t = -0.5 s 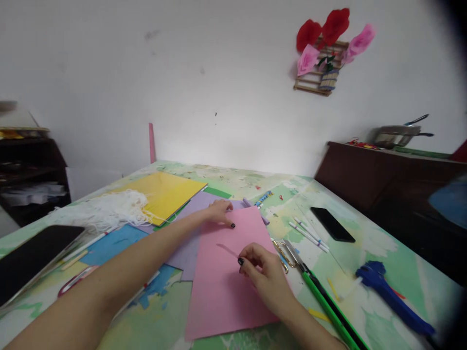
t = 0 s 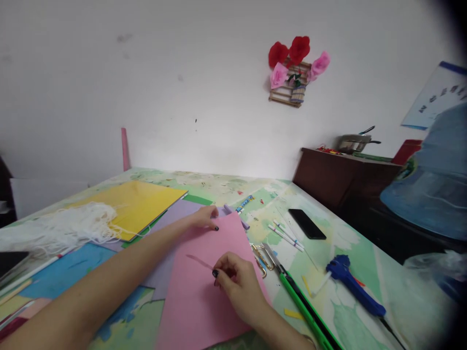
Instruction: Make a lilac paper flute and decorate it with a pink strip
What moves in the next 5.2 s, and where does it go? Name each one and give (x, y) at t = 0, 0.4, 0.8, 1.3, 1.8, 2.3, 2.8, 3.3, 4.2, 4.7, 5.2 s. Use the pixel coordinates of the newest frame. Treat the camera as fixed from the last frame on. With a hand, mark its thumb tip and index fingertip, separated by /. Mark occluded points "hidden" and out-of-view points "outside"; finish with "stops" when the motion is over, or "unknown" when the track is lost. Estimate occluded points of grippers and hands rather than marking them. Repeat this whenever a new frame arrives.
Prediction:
pink paper sheet: (212, 272) (206, 279) (206, 280) (173, 245) (174, 239) stops
thin pink paper strip: (204, 264) (208, 261) (204, 264) (208, 259) (214, 253) (229, 252) (214, 256) (208, 259) (202, 267) (201, 279) (206, 283)
white marker with maroon band: hidden hidden hidden (240, 224) (238, 220) (235, 222) (219, 243) (205, 240) (194, 228) (201, 242) (201, 260)
left hand: (216, 229)/(217, 217) (219, 223)/(214, 222) (218, 231)/(218, 223) (189, 199)/(188, 200) (231, 222)/(227, 222) (206, 221)/(216, 222) (202, 258)/(200, 261) (199, 246)/(190, 270) (200, 263)/(190, 273) (206, 265)/(195, 288) (209, 272)/(206, 292)
right hand: (218, 273)/(214, 275) (220, 270)/(216, 272) (219, 273)/(214, 274) (220, 270)/(216, 269) (222, 265)/(222, 266) (229, 258)/(231, 253) (221, 257)/(224, 267) (214, 261)/(217, 273) (209, 266)/(208, 273) (200, 282)/(200, 273) (207, 276)/(206, 284)

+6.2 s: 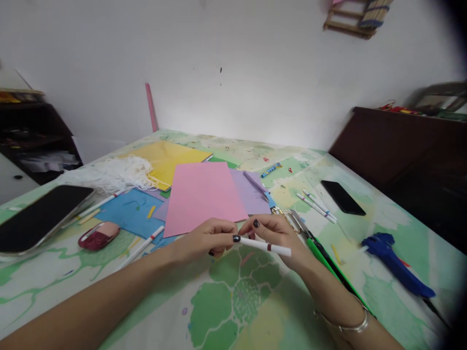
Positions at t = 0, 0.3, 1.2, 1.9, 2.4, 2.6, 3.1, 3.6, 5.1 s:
thin pink paper strip: (244, 238) (249, 251) (233, 218) (235, 216) (241, 217) (240, 221) (251, 225) (241, 226) (241, 222)
white marker with maroon band: (257, 245) (254, 257) (237, 212) (246, 216) (249, 225) (250, 227) (248, 225) (251, 226) (244, 223)
left hand: (241, 238)/(226, 247) (241, 245)/(228, 254) (226, 213)/(222, 222) (233, 217)/(220, 229) (237, 224)/(228, 236) (238, 225)/(232, 237) (235, 227)/(233, 235) (236, 223)/(226, 237) (234, 223)/(221, 236)
right hand: (250, 223)/(241, 235) (247, 233)/(243, 233) (241, 237)/(234, 229) (244, 235)/(234, 217) (248, 226)/(246, 227) (249, 225)/(248, 229) (244, 234)/(244, 220) (244, 230)/(242, 222) (260, 219)/(253, 212)

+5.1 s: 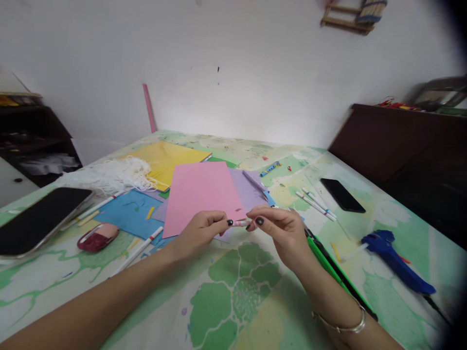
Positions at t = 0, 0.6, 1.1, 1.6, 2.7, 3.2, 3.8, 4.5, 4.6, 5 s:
right hand: (259, 218)/(252, 211) (249, 224)/(253, 195) (248, 217)/(247, 207) (250, 219)/(244, 212) (254, 217)/(256, 213) (246, 225)/(245, 221) (250, 225)/(243, 224) (250, 223)/(243, 217) (250, 223)/(243, 218) (252, 222)/(251, 207)

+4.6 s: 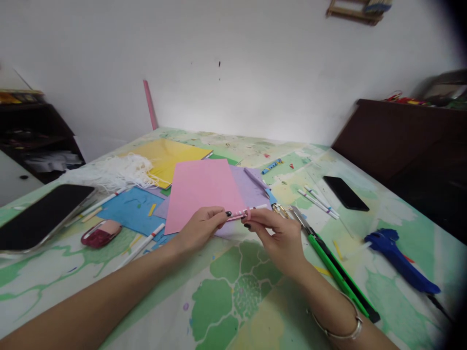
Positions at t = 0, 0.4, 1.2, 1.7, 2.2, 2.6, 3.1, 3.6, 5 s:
thin pink paper strip: (239, 215) (244, 217) (242, 215) (264, 138) (253, 128) (244, 140) (249, 138) (253, 135) (247, 134)
white marker with maroon band: (242, 212) (244, 215) (248, 211) (270, 138) (255, 128) (242, 140) (249, 138) (252, 135) (246, 134)
left hand: (232, 214)/(221, 227) (232, 217)/(222, 230) (234, 216)/(224, 231) (247, 144)/(236, 162) (237, 128)/(236, 142) (233, 138)/(233, 146) (234, 138)/(226, 151) (238, 135)/(230, 150) (239, 134)/(219, 142)
right hand: (252, 221)/(245, 215) (253, 219)/(253, 205) (250, 217)/(263, 189) (289, 128)/(287, 131) (267, 120)/(269, 122) (257, 142)/(256, 132) (257, 133)/(261, 125) (273, 120)/(264, 119) (258, 135)/(251, 128)

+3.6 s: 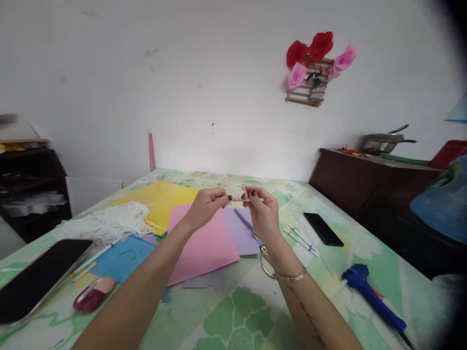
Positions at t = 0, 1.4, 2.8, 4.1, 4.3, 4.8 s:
right hand: (251, 191)/(245, 188) (242, 199)/(237, 196) (246, 201)/(251, 194) (246, 198)/(251, 185) (246, 197)/(250, 187) (248, 199)/(248, 194)

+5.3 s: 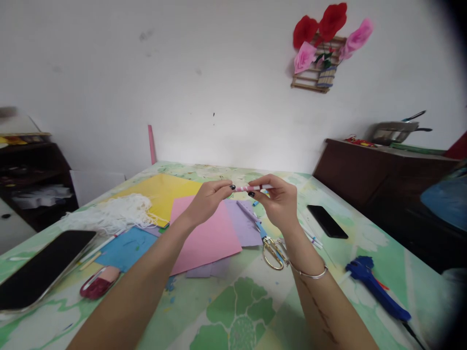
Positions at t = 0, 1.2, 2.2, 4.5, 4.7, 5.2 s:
thin pink paper strip: (242, 188) (243, 188) (242, 188) (239, 196) (243, 201) (241, 197)
white marker with maroon band: (244, 188) (248, 187) (247, 188) (244, 196) (246, 201) (245, 197)
left hand: (232, 187)/(221, 198) (234, 184)/(237, 188) (235, 187)/(237, 188) (245, 197)/(228, 197) (247, 201)/(232, 200) (242, 200)/(233, 200)

